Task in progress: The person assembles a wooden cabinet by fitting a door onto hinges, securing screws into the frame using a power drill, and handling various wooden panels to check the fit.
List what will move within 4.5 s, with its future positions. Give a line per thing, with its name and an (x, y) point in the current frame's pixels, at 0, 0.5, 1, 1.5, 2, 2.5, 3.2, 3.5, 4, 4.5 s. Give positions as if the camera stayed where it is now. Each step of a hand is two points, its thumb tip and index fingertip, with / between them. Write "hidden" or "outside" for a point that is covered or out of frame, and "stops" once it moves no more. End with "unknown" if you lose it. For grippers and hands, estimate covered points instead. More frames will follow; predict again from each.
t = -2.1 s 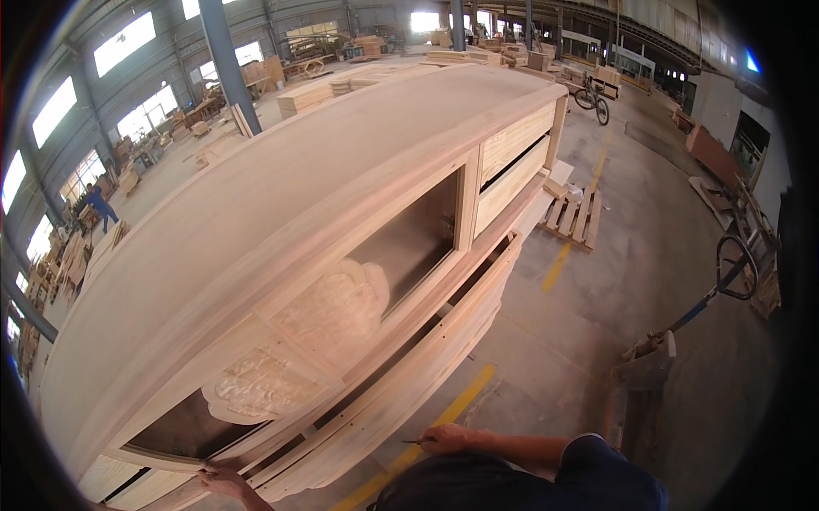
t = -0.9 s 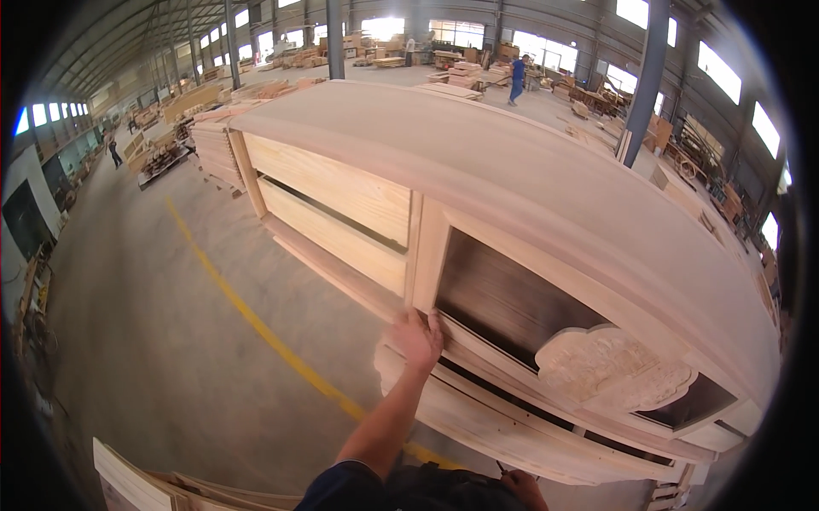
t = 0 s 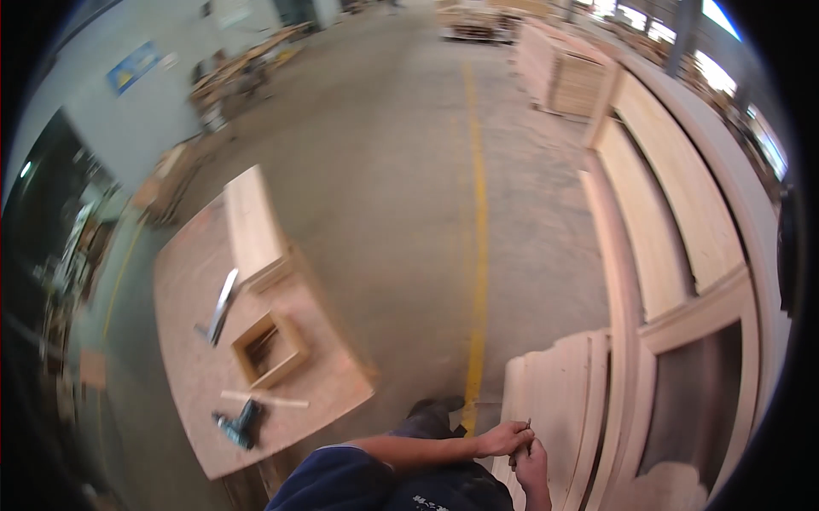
grooved wooden drawer front panel: (253, 222) (253, 222) (253, 222) (249, 220) (253, 217) (252, 215) (365, 163) (467, 126) (590, 260) (591, 236)
left hand: (535, 435)/(530, 442) (297, 356)/(294, 357) (280, 326)/(270, 323) (266, 268)/(237, 273) (278, 271)/(253, 276) (276, 259)/(270, 270) (353, 161)/(371, 154) (482, 133)/(505, 137) (574, 242)/(599, 219) (545, 170)/(547, 172)
right hand: (522, 441)/(519, 445) (470, 437)/(470, 431) (476, 394)/(476, 390) (461, 329)/(463, 329) (303, 259)/(315, 258) (298, 254)/(308, 259) (416, 225)/(433, 204) (484, 227)/(530, 210) (533, 267)/(550, 263) (575, 267)/(575, 266)

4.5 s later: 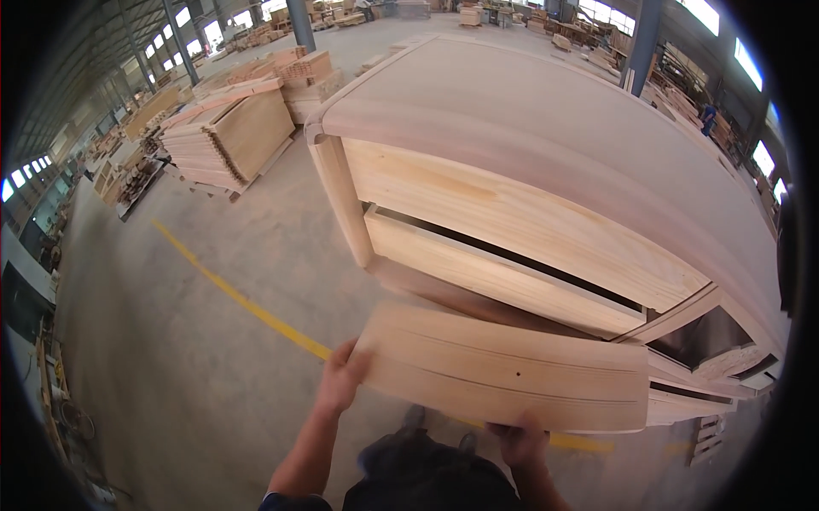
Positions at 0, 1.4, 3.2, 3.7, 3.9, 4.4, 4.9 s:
grooved wooden drawer front panel: (502, 372) (580, 390) (463, 286) (474, 284) (527, 299) (540, 304) (545, 305)
left hand: (367, 353)/(361, 338) (426, 402)/(435, 399) (441, 250)/(435, 259) (417, 246)/(414, 258) (414, 248)/(419, 249) (469, 285)/(405, 250) (472, 295)/(462, 246)
right hand: (527, 413)/(516, 400) (545, 421)/(572, 386) (508, 298)/(522, 272) (576, 327)/(581, 309) (620, 365)/(659, 352) (604, 343)/(611, 344) (599, 347)/(605, 346)

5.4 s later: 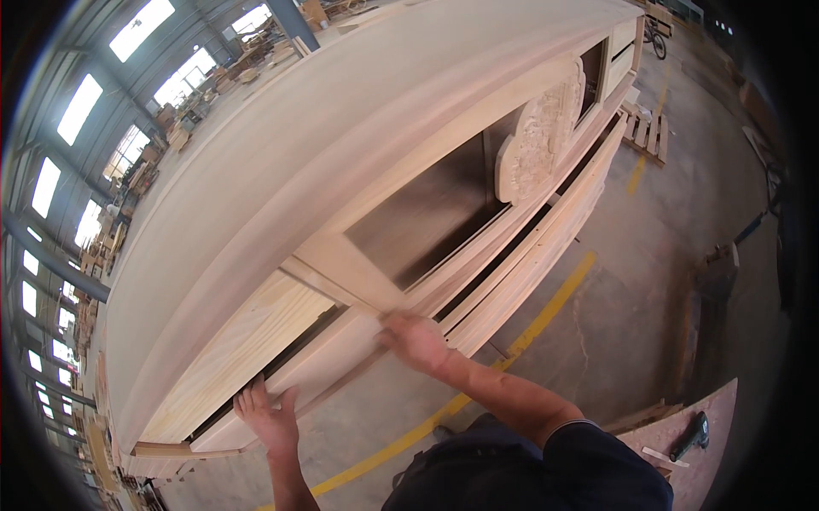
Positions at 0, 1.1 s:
grooved wooden drawer front panel: (305, 377) (611, 368)
left hand: (292, 392)/(259, 374) (575, 383)/(569, 361)
right hand: (380, 337)/(384, 321) (546, 429)/(539, 412)

